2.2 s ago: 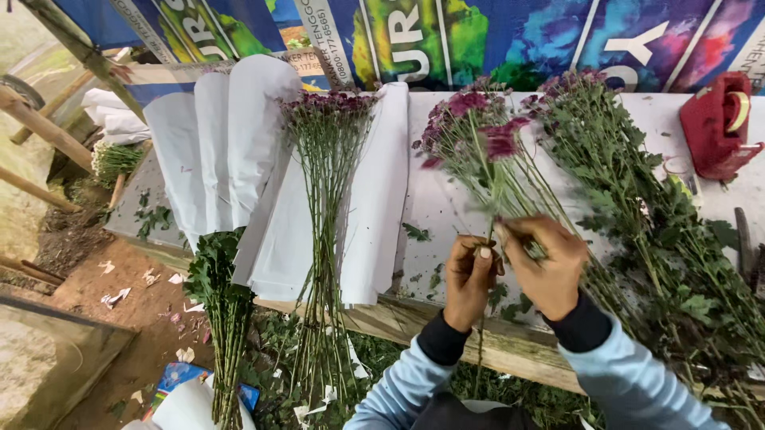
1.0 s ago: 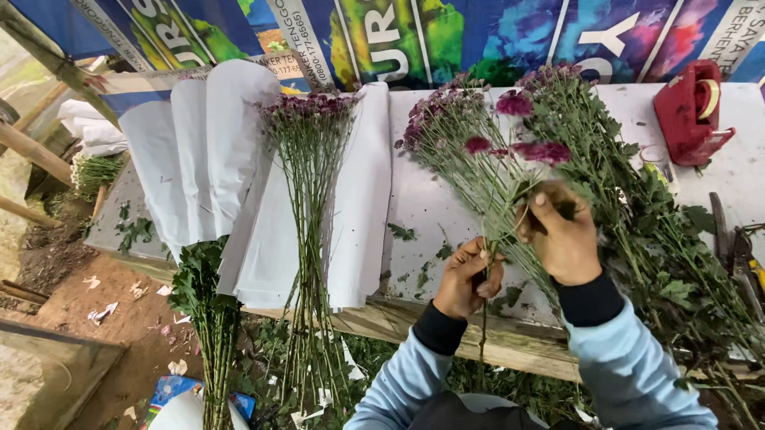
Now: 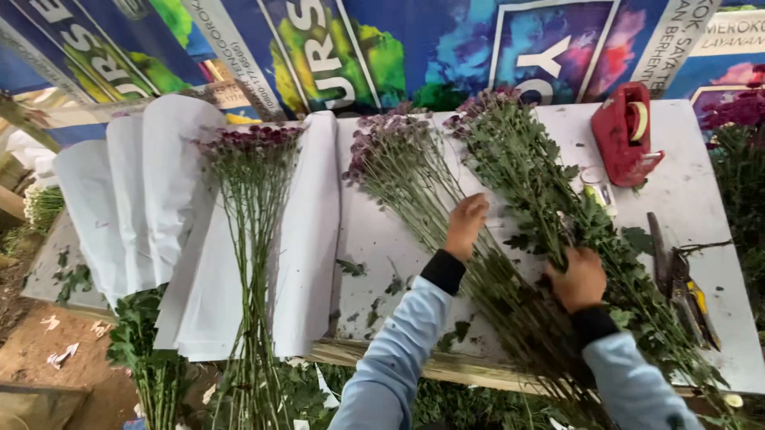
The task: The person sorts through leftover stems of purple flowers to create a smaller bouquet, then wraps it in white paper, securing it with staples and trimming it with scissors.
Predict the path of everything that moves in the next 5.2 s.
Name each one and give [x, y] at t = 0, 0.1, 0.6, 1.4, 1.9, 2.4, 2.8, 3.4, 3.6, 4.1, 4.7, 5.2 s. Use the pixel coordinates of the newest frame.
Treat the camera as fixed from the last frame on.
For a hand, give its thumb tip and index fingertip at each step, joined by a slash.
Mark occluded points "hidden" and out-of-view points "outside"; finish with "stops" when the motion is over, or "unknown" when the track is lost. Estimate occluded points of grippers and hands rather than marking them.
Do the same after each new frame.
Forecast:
purple chrysanthemum stem: [552, 233] [560, 230] [570, 215] [384, 298] [369, 301] [383, 299] [387, 290] [434, 285] [387, 276] [354, 261] [383, 243] [405, 289]
left hand: [484, 206]/[482, 195] [505, 204]/[504, 194] [541, 159]/[528, 141] [379, 319]/[376, 329] [361, 323]/[363, 354] [379, 302]/[364, 311] [374, 313]/[381, 310] [414, 314]/[417, 303] [344, 279]/[357, 255] [305, 249]/[315, 269] [354, 248]/[368, 264] [402, 300]/[413, 326]
right hand: [546, 262]/[567, 251] [565, 246]/[574, 239] [580, 270]/[584, 243] [407, 335]/[398, 313] [428, 309]/[420, 317] [387, 318]/[398, 339] [409, 304]/[418, 324] [452, 279]/[473, 274] [451, 316]/[461, 305] [386, 320]/[377, 311] [426, 299]/[405, 305] [402, 276]/[389, 272]

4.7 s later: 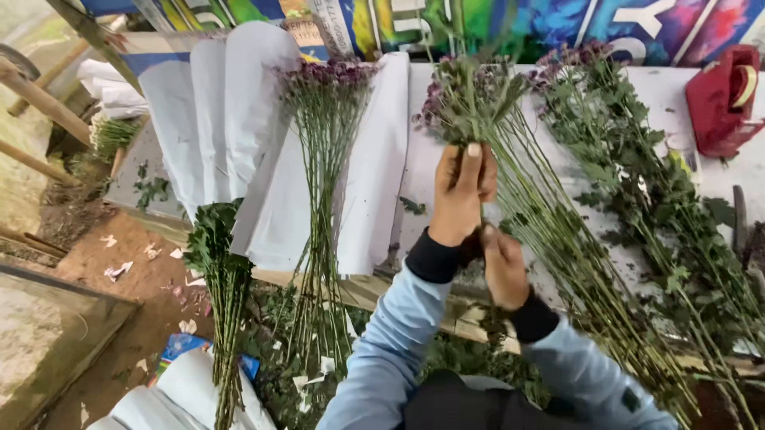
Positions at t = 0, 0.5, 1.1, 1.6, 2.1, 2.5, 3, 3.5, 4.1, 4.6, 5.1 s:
purple chrysanthemum stem: [476, 167] [517, 191] [522, 194] [547, 206] [514, 206] [505, 204] [526, 202] [535, 212] [557, 220] [544, 223] [542, 213]
left hand: [473, 147]/[487, 162] [505, 208]/[514, 231] [495, 227]/[494, 260] [505, 240]/[513, 262] [498, 237]/[506, 251] [495, 224]/[492, 242] [507, 244]/[505, 251] [520, 244]/[513, 256] [527, 253]/[519, 268] [524, 261]/[528, 266] [523, 243]/[522, 253]
right hand: [495, 239]/[471, 243] [522, 173]/[511, 168] [518, 212]/[517, 219] [603, 220]/[595, 211] [527, 232]/[525, 236] [518, 241]/[520, 254] [533, 224]/[534, 221] [553, 196]/[576, 193] [576, 162]/[625, 167] [600, 177]/[595, 173] [539, 197]/[538, 204]

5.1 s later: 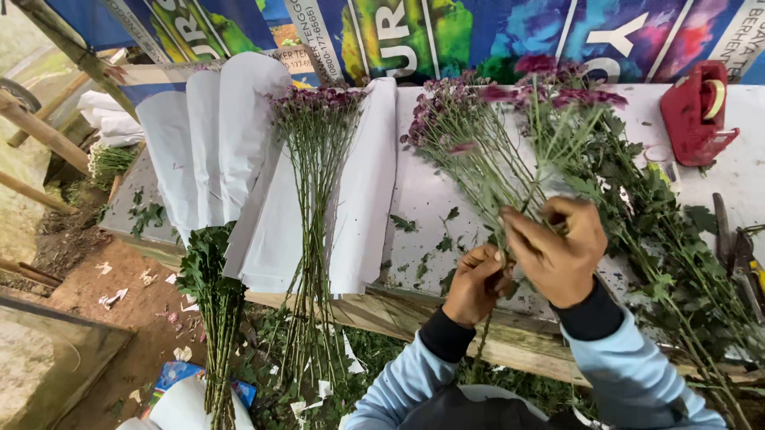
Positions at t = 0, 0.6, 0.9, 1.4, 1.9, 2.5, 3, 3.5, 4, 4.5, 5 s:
purple chrysanthemum stem: [516, 223] [499, 223] [497, 218] [501, 212] [534, 211] hidden hidden hidden hidden hidden hidden
purple chrysanthemum stem: hidden hidden hidden hidden hidden [630, 236] [631, 200] [623, 173] [593, 160] [463, 183] [384, 182]
left hand: [502, 254]/[501, 263] [491, 252]/[493, 257] [487, 244]/[485, 251] [512, 240]/[501, 256] [467, 95]/[461, 121] [506, 166]/[479, 154] [611, 125]/[563, 121] [631, 110]/[627, 103] [574, 115]/[536, 134] [452, 171]/[444, 172] [359, 171]/[384, 183]
right hand: [510, 208]/[509, 215] [516, 218]/[507, 228] [519, 215]/[523, 194] [541, 202]/[526, 178] [583, 326]/[581, 297] [651, 284]/[658, 277] [623, 233]/[644, 214] [612, 188]/[623, 152] [584, 187]/[625, 210] [454, 222]/[480, 170] [409, 205]/[404, 219]

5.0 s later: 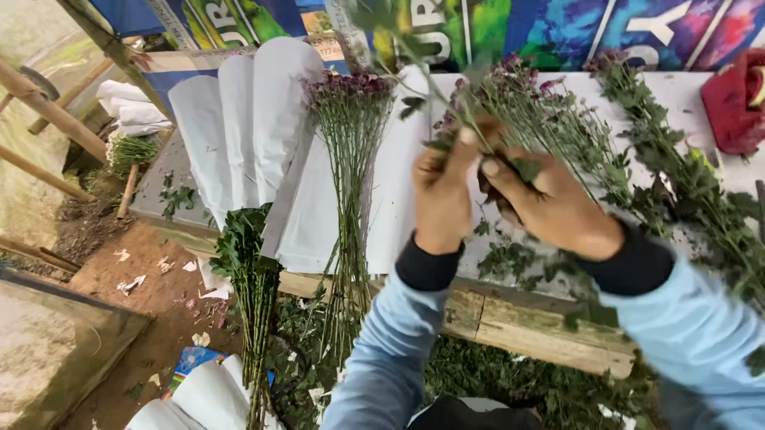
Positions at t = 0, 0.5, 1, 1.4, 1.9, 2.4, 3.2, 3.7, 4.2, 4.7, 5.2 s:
purple chrysanthemum stem: [480, 141] [364, 143] [515, 197] [563, 202] [601, 214] [612, 214] [736, 238] [733, 248] [726, 249] outside [754, 271]
left hand: [470, 123]/[496, 136] [331, 102]/[361, 112] [496, 215]/[489, 244] [569, 205]/[555, 237] [609, 225]/[585, 247] [642, 234]/[655, 247] [686, 267]/[692, 295] [695, 286]/[710, 306] [674, 289]/[687, 280] [713, 316]/[725, 305] [685, 313]/[682, 311]
right hand: [498, 167]/[485, 184] [521, 381]/[524, 325] [520, 257]/[519, 239] [566, 259]/[575, 228] [611, 262]/[597, 262] [610, 305]/[597, 310] [728, 242]/outside [754, 277]/outside [751, 292]/outside outside outside

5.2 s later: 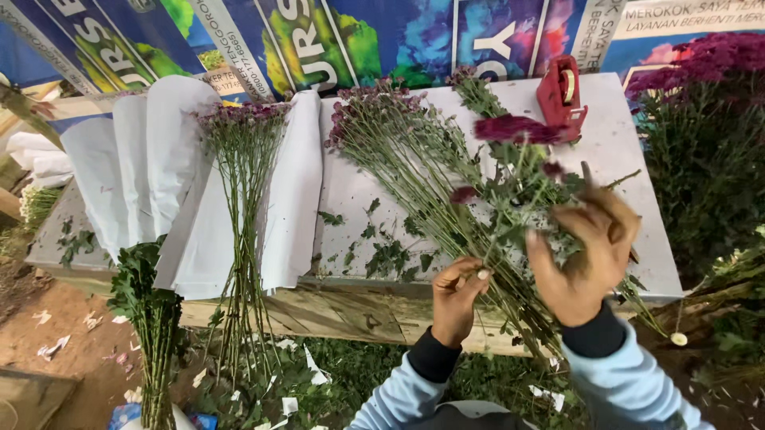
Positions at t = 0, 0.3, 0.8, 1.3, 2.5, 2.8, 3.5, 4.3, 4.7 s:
purple chrysanthemum stem: [502, 229] [510, 227] [506, 219] [507, 220] [454, 194] [439, 158] hidden hidden hidden
purple chrysanthemum stem: [506, 216] [506, 216] [506, 216] [506, 216] [506, 216] [506, 216] [520, 177] [477, 207] [454, 241]
left hand: [485, 275]/[481, 273] [490, 274]/[485, 270] [492, 265]/[489, 261] [493, 259]/[494, 252] [442, 176]/[463, 183] [419, 143]/[424, 127] [458, 202]/[454, 194] [484, 221]/[457, 236] [455, 248]/[448, 269]
right hand: [534, 223]/[553, 213] [524, 201]/[521, 199] [568, 211]/[563, 207] [490, 251]/[510, 251] [465, 277]/[467, 248] [498, 250]/[491, 228] [528, 204]/[536, 216] [485, 262]/[491, 253] [458, 260]/[458, 264]

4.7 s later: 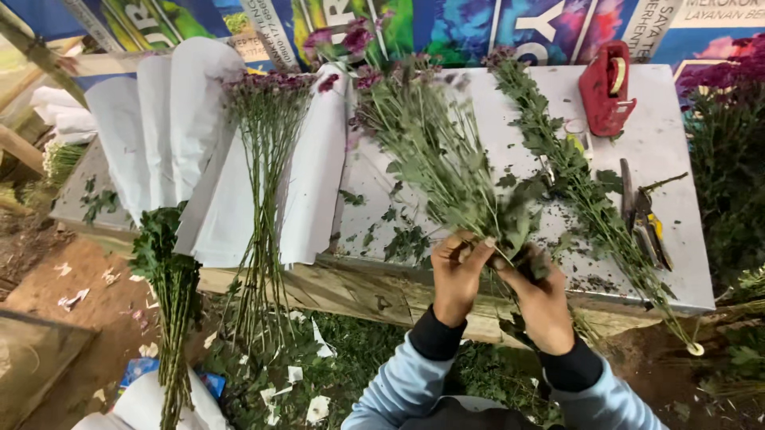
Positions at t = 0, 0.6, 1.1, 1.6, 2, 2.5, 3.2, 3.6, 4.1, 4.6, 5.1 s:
purple chrysanthemum stem: [490, 233] [404, 224] [333, 191] [367, 175] [361, 175] [372, 178] [278, 141] [377, 206] [376, 230] [408, 235] [414, 229]
left hand: [488, 240]/[479, 261] [389, 250]/[383, 234] [314, 176]/[315, 185] [344, 170]/[351, 189] [340, 159]/[343, 183] [363, 169]/[391, 168] [284, 145]/[297, 132] [369, 230]/[379, 216] [369, 246]/[382, 248] [391, 262]/[398, 287] [401, 266]/[413, 267]
right hand: [495, 254]/[493, 257] [418, 266]/[432, 242] [410, 326]/[399, 327] [398, 229]/[390, 212] [395, 231]/[382, 235] [405, 228]/[398, 214] [428, 369]/[430, 348] [388, 226]/[400, 196] [376, 273]/[382, 262] [430, 221]/[430, 199] [414, 222]/[436, 199]

